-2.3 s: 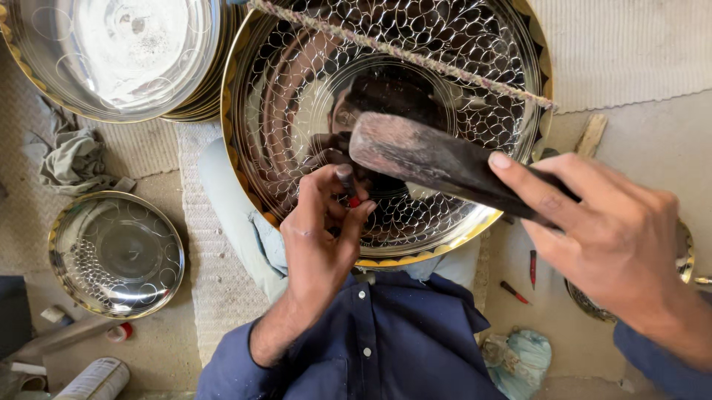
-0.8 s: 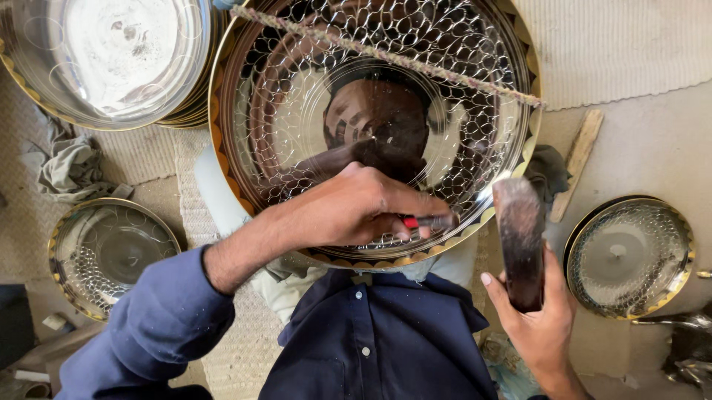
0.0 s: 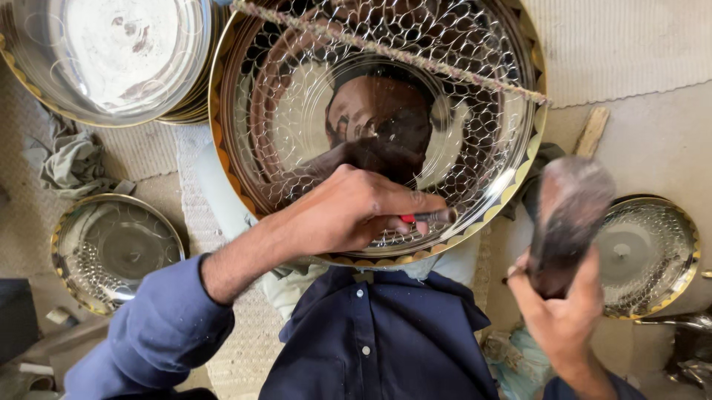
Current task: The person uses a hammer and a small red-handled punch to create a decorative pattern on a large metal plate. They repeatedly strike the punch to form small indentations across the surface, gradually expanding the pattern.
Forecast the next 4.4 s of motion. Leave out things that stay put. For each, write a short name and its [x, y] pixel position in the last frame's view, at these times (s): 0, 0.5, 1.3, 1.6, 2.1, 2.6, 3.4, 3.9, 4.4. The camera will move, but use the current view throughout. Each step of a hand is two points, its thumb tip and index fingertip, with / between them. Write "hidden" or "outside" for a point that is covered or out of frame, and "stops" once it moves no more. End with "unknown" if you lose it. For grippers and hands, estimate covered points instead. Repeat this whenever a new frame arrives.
dark wooden mallet: [567, 226] [489, 150] [491, 103] [441, 169] [450, 175] [514, 213] [512, 215] [493, 102] [420, 109]
small red-handled metal punch: [425, 217] [383, 186] [370, 188] [360, 193] [362, 197] [427, 213] [416, 209] [358, 177] [340, 183]
left hand: [397, 225]/[441, 205] [369, 205]/[385, 164] [368, 202]/[373, 167] [372, 202]/[355, 172] [375, 199]/[357, 186] [397, 213]/[448, 204] [395, 219]/[433, 200] [360, 188]/[358, 154] [352, 192]/[340, 171]
right hand: [515, 272]/[551, 235] [516, 211]/[546, 132] [516, 196]/[506, 108] [518, 202]/[466, 142] [537, 206]/[487, 134] [522, 248]/[557, 201] [519, 251]/[552, 208] [516, 195]/[492, 113] [533, 169]/[459, 100]

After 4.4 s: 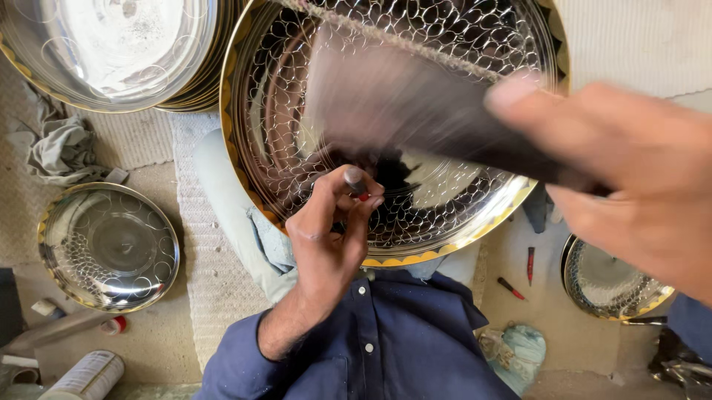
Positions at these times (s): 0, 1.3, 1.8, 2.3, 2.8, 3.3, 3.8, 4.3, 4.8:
dark wooden mallet: [451, 114] [497, 190] [524, 245] [581, 258] [525, 239] [515, 186] [555, 120] [511, 130] [523, 190]
small red-handled metal punch: [358, 187] [410, 201] [455, 233] [462, 237] [453, 222] [426, 191] [385, 180] [380, 178] [430, 191]
left hand: [370, 196]/[360, 174] [410, 207]/[425, 177] [436, 241]/[491, 219] [436, 245]/[496, 229] [427, 228]/[477, 209] [404, 205]/[434, 165] [396, 196]/[382, 163] [397, 192]/[381, 161] [419, 202]/[448, 164]
right hand: [564, 182]/[500, 109] [566, 235]/[583, 186] [521, 276]/[571, 248] [521, 286]/[600, 262] [523, 275]/[570, 240] [563, 235]/[603, 174] [592, 187]/[618, 129] [601, 211]/[585, 151] [572, 240]/[569, 174]

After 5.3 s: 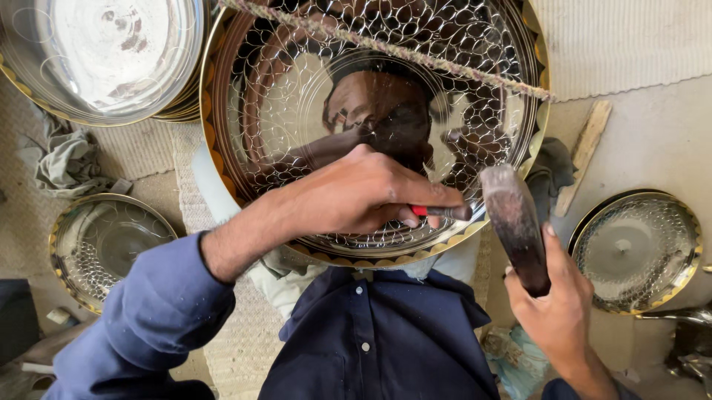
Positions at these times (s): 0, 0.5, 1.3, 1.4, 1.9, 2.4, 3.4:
dark wooden mallet: [515, 229] [558, 264] [490, 180] [505, 170] [622, 259] [512, 237] [462, 169]
small red-handled metal punch: [438, 211] [440, 224] [392, 184] [394, 182] [416, 202] [422, 195] [366, 168]
left hand: [419, 222]/[470, 200] [394, 220]/[467, 213] [376, 191]/[400, 152] [379, 195]/[402, 163] [394, 212]/[431, 192] [390, 209]/[433, 190] [372, 190]/[368, 153]
right hand: [513, 271]/[554, 228] [519, 273]/[566, 255] [538, 222]/[539, 160] [535, 219]/[551, 155] [536, 254]/[579, 236] [498, 273]/[543, 244] [534, 217]/[501, 153]

